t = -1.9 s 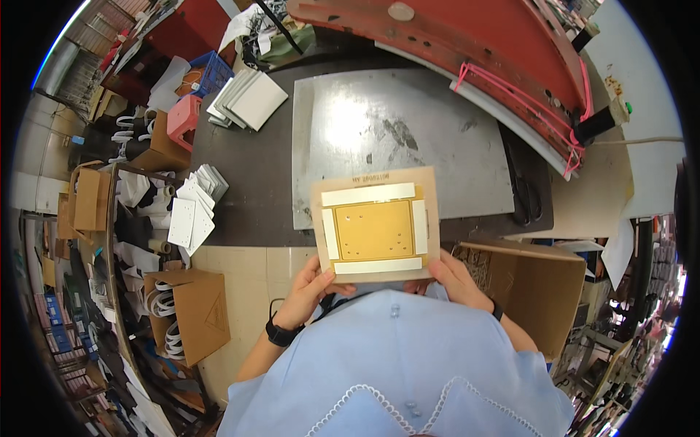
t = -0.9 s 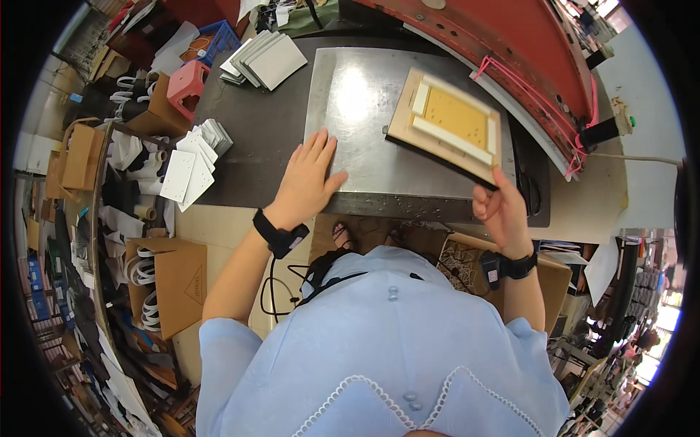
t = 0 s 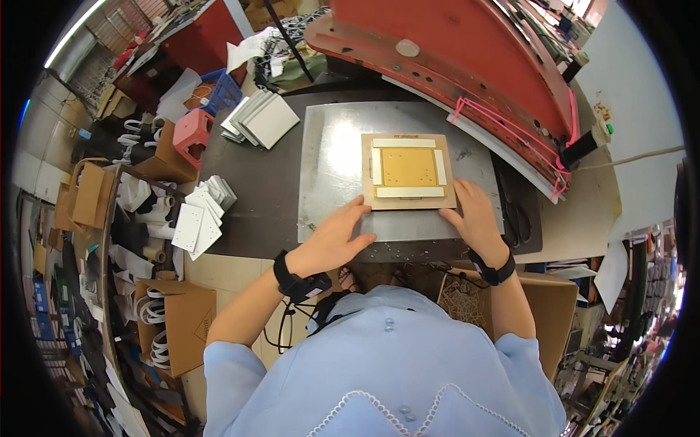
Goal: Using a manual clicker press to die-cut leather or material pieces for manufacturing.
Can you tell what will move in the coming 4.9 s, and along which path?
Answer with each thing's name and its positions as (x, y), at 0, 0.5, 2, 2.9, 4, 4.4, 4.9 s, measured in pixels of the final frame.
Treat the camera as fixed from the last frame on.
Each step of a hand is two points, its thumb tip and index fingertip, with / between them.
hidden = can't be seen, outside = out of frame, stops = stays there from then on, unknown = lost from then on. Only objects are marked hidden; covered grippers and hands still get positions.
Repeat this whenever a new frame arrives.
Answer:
stack of blank white sheets: (259, 119) (259, 119) (277, 166) (269, 162) stops
white rectangular sheet: (271, 120) (271, 120) (271, 120) (273, 196) (437, 174) (408, 163) (407, 164)
left hand: (371, 238)/(369, 206) (305, 130)/(291, 115) (287, 133)/(286, 122) (261, 204)/(248, 201) (379, 199)/(378, 177) (379, 191)/(379, 174) (382, 187)/(386, 168)
right hand: (444, 213)/(454, 182) (472, 217)/(478, 194) (467, 228)/(465, 222) (452, 214)/(447, 204) (458, 182)/(456, 182) (431, 167)/(431, 161) (429, 170)/(432, 163)

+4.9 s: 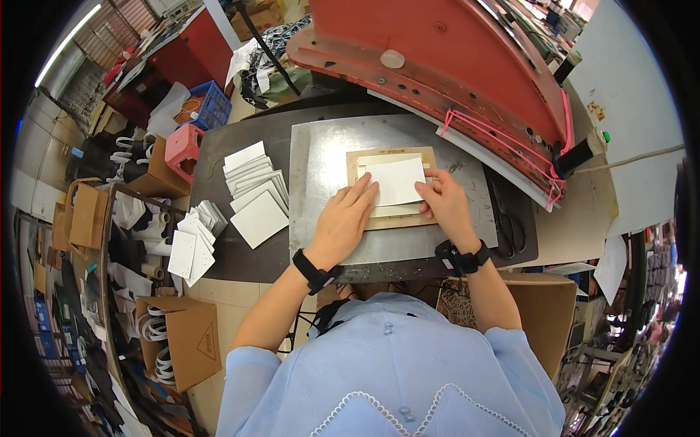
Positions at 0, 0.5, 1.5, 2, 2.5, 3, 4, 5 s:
red press swing arm: (448, 73) (448, 73) (448, 73) (455, 67) (443, 99) (407, 125) (403, 132) (447, 79)
left hand: (371, 207)/(374, 187) (371, 203)/(371, 186) (344, 198)/(340, 175) (384, 289)/(392, 278) (458, 297)/(479, 248) (291, 294)/(347, 250) (294, 335)/(329, 248) (372, 230)/(369, 199)
right hand: (418, 186)/(421, 178) (418, 194)/(420, 177) (544, 173)/(566, 159) (568, 153)/(579, 143) (573, 230)/(587, 192) (609, 173)/(580, 145) (591, 175)/(568, 165) (540, 196)/(574, 177)

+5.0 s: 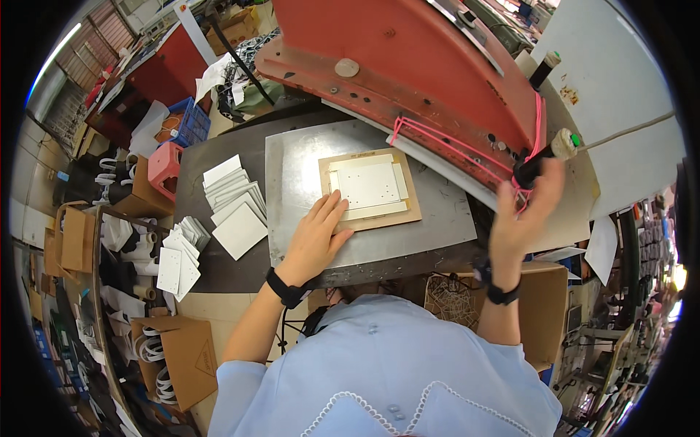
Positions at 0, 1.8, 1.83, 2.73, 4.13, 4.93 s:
red press swing arm: (416, 79) (390, 49) stops
white rectangular sheet: (367, 185) (245, 256) (226, 257) (181, 267) hidden hidden
left hand: (350, 233)/(344, 202) (247, 263)/(247, 251) (228, 263)/(226, 252) (190, 269)/(168, 261) (194, 270)/(154, 252) (207, 265)/(170, 244)
right hand: (512, 184)/(546, 162) (437, 197)/(427, 200) (447, 203)/(439, 206) (255, 295)/(239, 267) (168, 242)/(160, 223) (181, 252)/(178, 238)

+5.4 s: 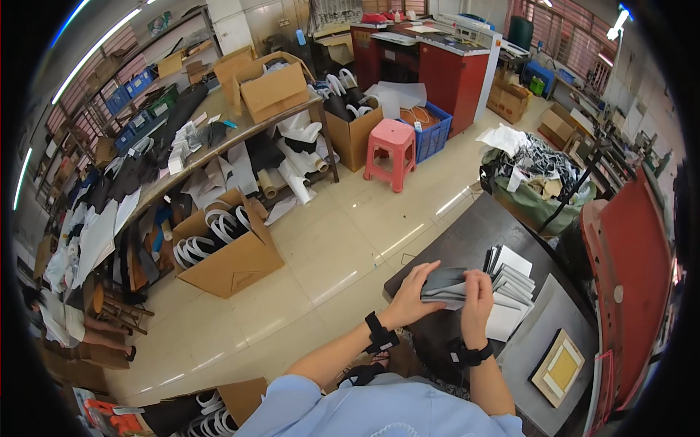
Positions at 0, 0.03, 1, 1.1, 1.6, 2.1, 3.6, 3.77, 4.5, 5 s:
stack of punched white pieces: (447, 286) (448, 286) (439, 294) (434, 292) (438, 301) (441, 266) (486, 216) stops
white rectangular sheet: hidden hidden hidden hidden hidden hidden (492, 330) (505, 336) (556, 414) (574, 401)
white rectangular sheet: hidden hidden hidden hidden hidden hidden (478, 325) (487, 332) (533, 406) (513, 322)
left hand: (442, 306)/(438, 261) (442, 306)/(438, 261) (440, 314)/(430, 265) (437, 311)/(424, 263) (440, 317)/(430, 273) (447, 268)/(435, 250) (464, 322)/(466, 315) (472, 326)/(483, 321) (526, 420)/(536, 421) (513, 311)/(510, 304)
right hand: (467, 278)/(465, 277) (473, 278)/(468, 276) (455, 285)/(461, 268) (448, 284)/(451, 270) (457, 292)/(458, 281) (461, 321)/(459, 309) (496, 367)/(498, 359) (505, 374)/(507, 366) (539, 416)/(561, 401) (561, 397)/(555, 396)

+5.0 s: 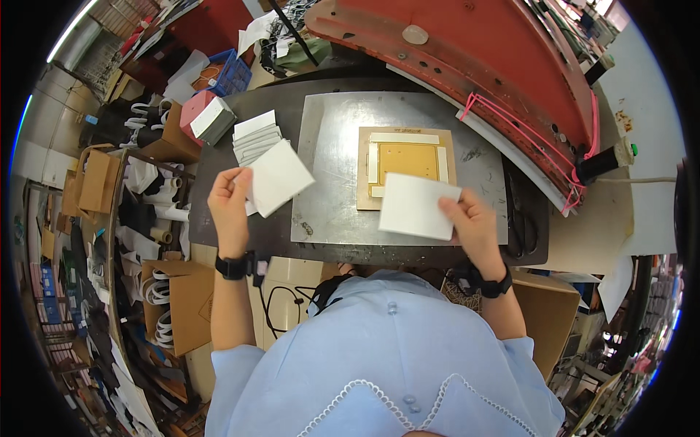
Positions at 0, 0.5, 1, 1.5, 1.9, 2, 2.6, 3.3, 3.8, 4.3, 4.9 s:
red press swing arm: (487, 66) (487, 66) (487, 66) (487, 66) (487, 66) (487, 66) (477, 59) (468, 92) (426, 107) (408, 118) (426, 119)
white rectangular sheet: (419, 206) (410, 166) (407, 161) (408, 162) (409, 163) (410, 163) (400, 173) stops
white rectangular sheet: (278, 177) (267, 191) stops
left hand: (249, 175)/(248, 170) (375, 183)/(376, 164) (380, 181)/(380, 158) (379, 185)/(382, 156) (381, 185)/(382, 153) (380, 183)/(382, 152) (351, 226)/(356, 211) (424, 309)/(450, 245) (215, 287)/(298, 223) (236, 250)/(273, 226) (310, 340)/(360, 223)
right hand: (442, 200)/(438, 202) (439, 161)/(438, 165) (434, 157)/(435, 161) (435, 177)/(440, 163) (435, 185)/(435, 167) (436, 185)/(435, 166) (594, 151)/(602, 146) (569, 245)/(584, 213) (619, 195)/(596, 161) (590, 210)/(574, 189) (621, 181)/(607, 156)

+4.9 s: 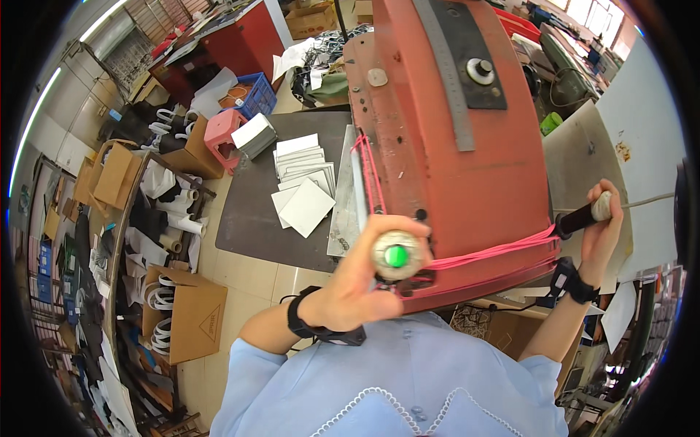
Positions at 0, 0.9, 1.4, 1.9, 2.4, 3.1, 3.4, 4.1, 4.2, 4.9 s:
red press swing arm: (454, 153) (497, 106) stops
white rectangular sheet: (441, 191) (441, 191) (441, 188) (440, 189) (440, 189) (246, 212) (248, 224) (242, 233) stops
white rectangular sheet: (306, 208) (306, 208) (306, 208) (306, 208) (306, 208) (306, 208) (306, 208) (303, 210) (302, 207) (458, 234)
thin white offcut frame: hidden hidden hidden hidden (456, 187) (438, 200) (465, 218) hidden hidden hidden
left hand: (394, 305)/(420, 224) (422, 209)/(409, 176) (418, 204)/(412, 180) (420, 206)/(411, 173) (425, 202)/(423, 171) (231, 214)/(232, 205) (255, 216)/(244, 207) (286, 221)/(273, 213) (279, 218)/(272, 215) (395, 236)/(399, 223)
right hand: (615, 199)/(604, 180) (590, 200)/(610, 191) (450, 205)/(465, 184) (448, 205)/(462, 188) (456, 204)/(453, 195) (427, 236)/(425, 224) (491, 233)/(491, 224) (511, 308)/(517, 295) (499, 294)/(502, 280) (482, 230)/(479, 236)

